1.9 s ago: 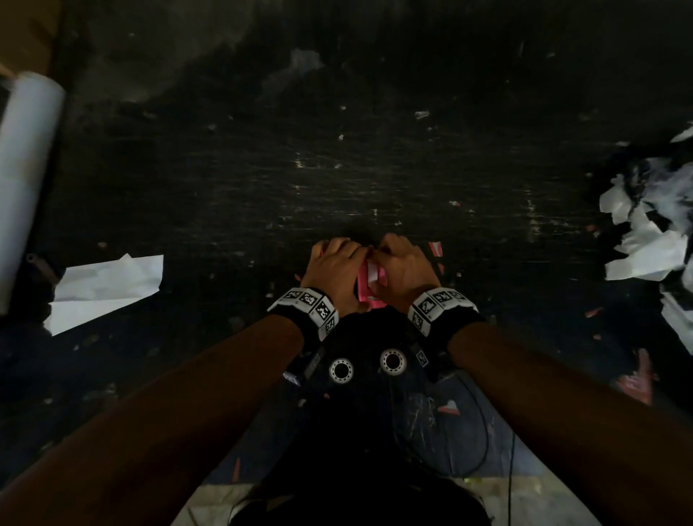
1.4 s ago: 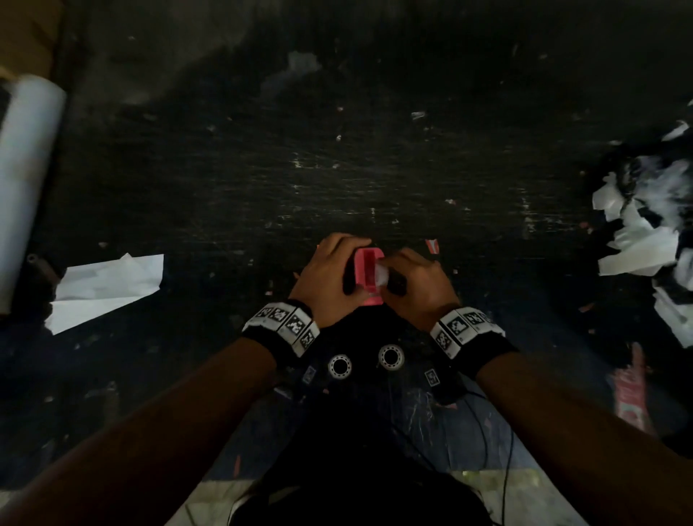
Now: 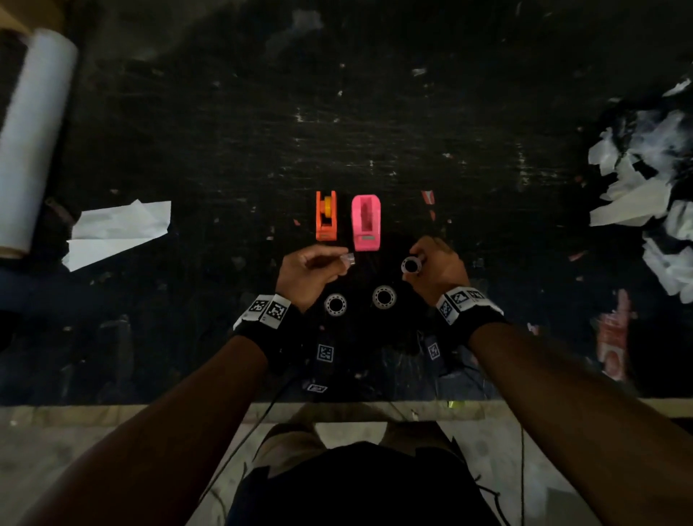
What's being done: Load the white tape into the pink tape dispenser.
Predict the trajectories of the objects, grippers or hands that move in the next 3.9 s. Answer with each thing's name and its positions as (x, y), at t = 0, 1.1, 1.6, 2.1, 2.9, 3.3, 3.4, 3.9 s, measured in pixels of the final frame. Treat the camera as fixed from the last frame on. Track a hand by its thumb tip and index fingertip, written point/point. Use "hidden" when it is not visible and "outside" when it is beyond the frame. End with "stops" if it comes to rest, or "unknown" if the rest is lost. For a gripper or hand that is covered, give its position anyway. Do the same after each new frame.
white tape roll: (383, 296) (373, 276) (363, 265) (369, 234) (366, 212) stops
small tape spindle: (348, 259) (362, 268) hidden hidden hidden hidden hidden hidden
left hand: (345, 263)/(346, 253) (357, 276)/(361, 260) (352, 272)/(353, 258) (365, 240)/(364, 226) (366, 210)/(362, 204) (357, 213)/(359, 207) (357, 212)/(358, 206) (372, 245)/(367, 194)
right hand: (406, 281)/(411, 257) (372, 297)/(375, 260) (379, 283)/(374, 259) (374, 239)/(375, 233) (371, 213)/(372, 209) (376, 226)/(374, 216) (371, 229)/(370, 212) (370, 215)/(369, 215)

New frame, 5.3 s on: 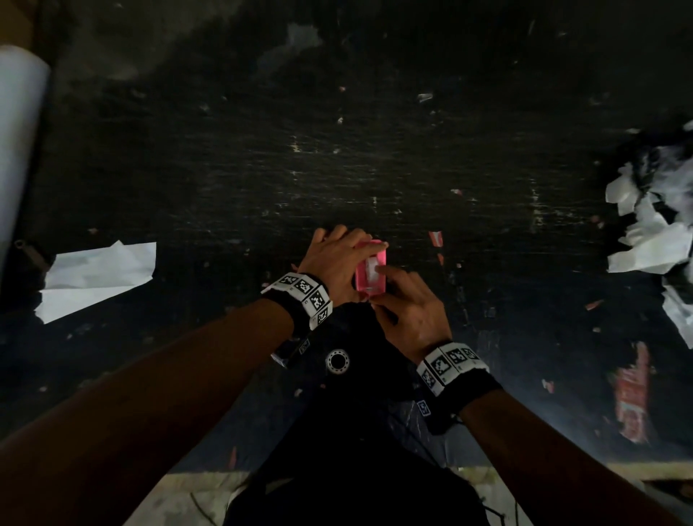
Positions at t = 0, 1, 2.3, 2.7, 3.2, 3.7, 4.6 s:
right hand: (379, 304)/(375, 302) (368, 271)/(383, 266) (393, 265)/(396, 259) (379, 281)/(383, 273) (375, 274)/(381, 276) (378, 278)/(380, 274) (381, 288)/(372, 275)

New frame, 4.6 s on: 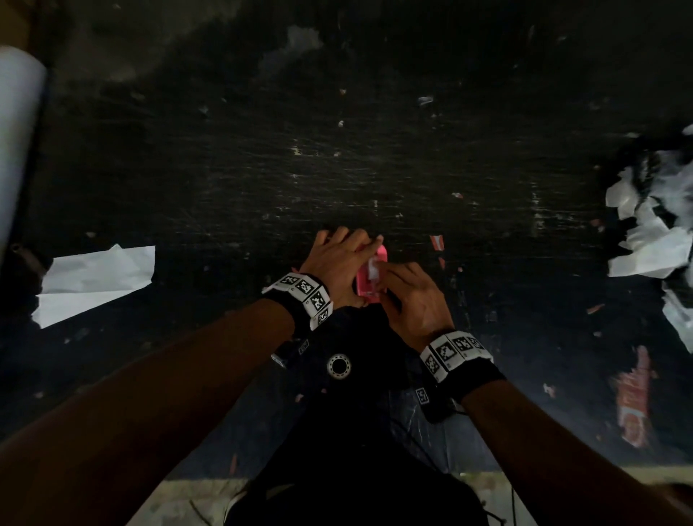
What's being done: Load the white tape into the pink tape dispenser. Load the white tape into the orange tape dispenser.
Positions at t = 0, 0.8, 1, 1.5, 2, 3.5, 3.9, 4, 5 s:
pink tape dispenser: (371, 273) (372, 274) (372, 274) (372, 279) (360, 282) (360, 301) stops
orange tape dispenser body: hidden hidden hidden (330, 266) (327, 273) (347, 288) (364, 283) (364, 287) (376, 301)
orange dispenser side plate: hidden hidden hidden (320, 267) (317, 273) (254, 301) (254, 301) (254, 301) hidden
white tape roll: (338, 365) (338, 365) (338, 365) (338, 365) (338, 365) (338, 365) (338, 365) (338, 365) (316, 292)
yellow tape roll: hidden hidden hidden (328, 256) (324, 260) (338, 271) (295, 332) (294, 343) (293, 346)
left hand: (371, 306)/(377, 239) (372, 306)/(377, 239) (373, 305)/(377, 240) (338, 301)/(340, 220) (326, 308)/(322, 247) (338, 287)/(339, 256) (300, 339)/(304, 320) (298, 356)/(307, 331) (309, 288)/(319, 274)
right hand: (383, 293)/(374, 279) (383, 305)/(382, 295) (382, 299)/(384, 283) (382, 300)/(381, 282) (362, 289)/(379, 268) (341, 303)/(342, 244) (358, 299)/(364, 243) (358, 302)/(366, 246) (371, 319)/(379, 253)

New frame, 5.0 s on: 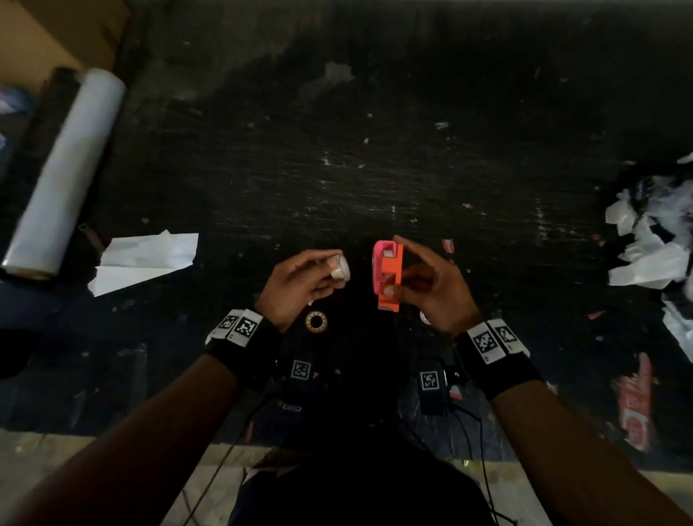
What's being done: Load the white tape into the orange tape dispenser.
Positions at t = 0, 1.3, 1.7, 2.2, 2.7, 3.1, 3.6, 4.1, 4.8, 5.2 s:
orange tape dispenser body: (391, 278) (368, 272) (364, 276) (368, 270) (366, 276) (364, 268) (363, 269) (359, 269) (356, 270) (347, 265)
orange dispenser side plate: hidden hidden hidden (285, 291) (287, 292) (309, 262) (337, 262) (343, 266) (345, 267) (340, 265)
white tape roll: (340, 268) (348, 256) (357, 260) (365, 254) (364, 261) (361, 255) (359, 254) (358, 253) (357, 257) (348, 256)
left hand: (335, 262)/(343, 253) (342, 272)/(348, 234) (347, 280)/(351, 244) (304, 270)/(307, 238) (291, 322)/(291, 260) (309, 301)/(306, 234) (336, 305)/(336, 226) (343, 309)/(343, 229) (344, 307)/(347, 233) (342, 298)/(341, 239)
right hand: (386, 294)/(395, 238) (358, 284)/(371, 227) (355, 289)/(363, 234) (366, 285)/(373, 233) (366, 291)/(373, 239) (365, 286)/(372, 236) (365, 285)/(369, 231) (363, 284)/(369, 231) (358, 287)/(364, 238) (352, 274)/(354, 235)

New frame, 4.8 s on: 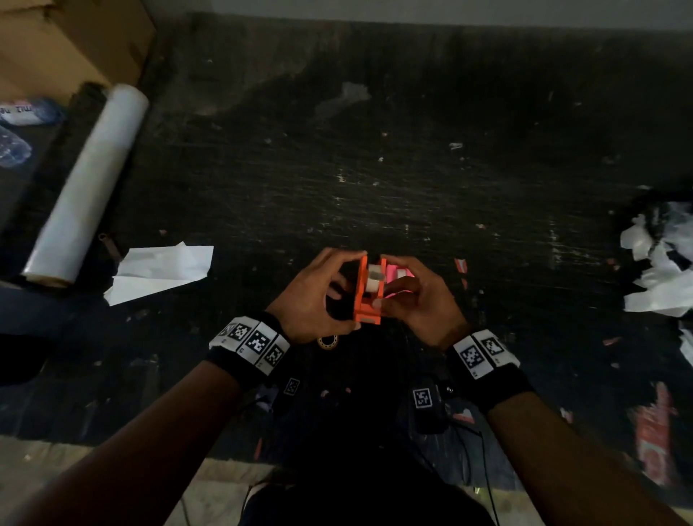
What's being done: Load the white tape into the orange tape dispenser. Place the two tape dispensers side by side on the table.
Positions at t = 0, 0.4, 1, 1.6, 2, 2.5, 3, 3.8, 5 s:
thin white tape roll: hidden hidden hidden hidden hidden (441, 330) (441, 330) (441, 330) (339, 340)
yellow tape roll: (328, 341) (328, 341) (328, 341) (328, 341) (328, 341) (328, 341) (328, 341) (328, 341) (275, 328)
left hand: (360, 328)/(364, 254) (356, 317)/(356, 258) (361, 316)/(369, 258) (357, 314)/(369, 262) (356, 313)/(371, 268) (355, 312)/(373, 258) (355, 311)/(372, 258) (358, 312)/(375, 256) (279, 340)/(283, 320)
right hand: (374, 308)/(381, 259) (367, 293)/(369, 254) (368, 288)/(368, 266) (369, 280)/(368, 268) (371, 271)/(367, 268) (369, 303)/(367, 301) (368, 317)/(364, 315) (357, 355)/(363, 309) (343, 351)/(336, 330)

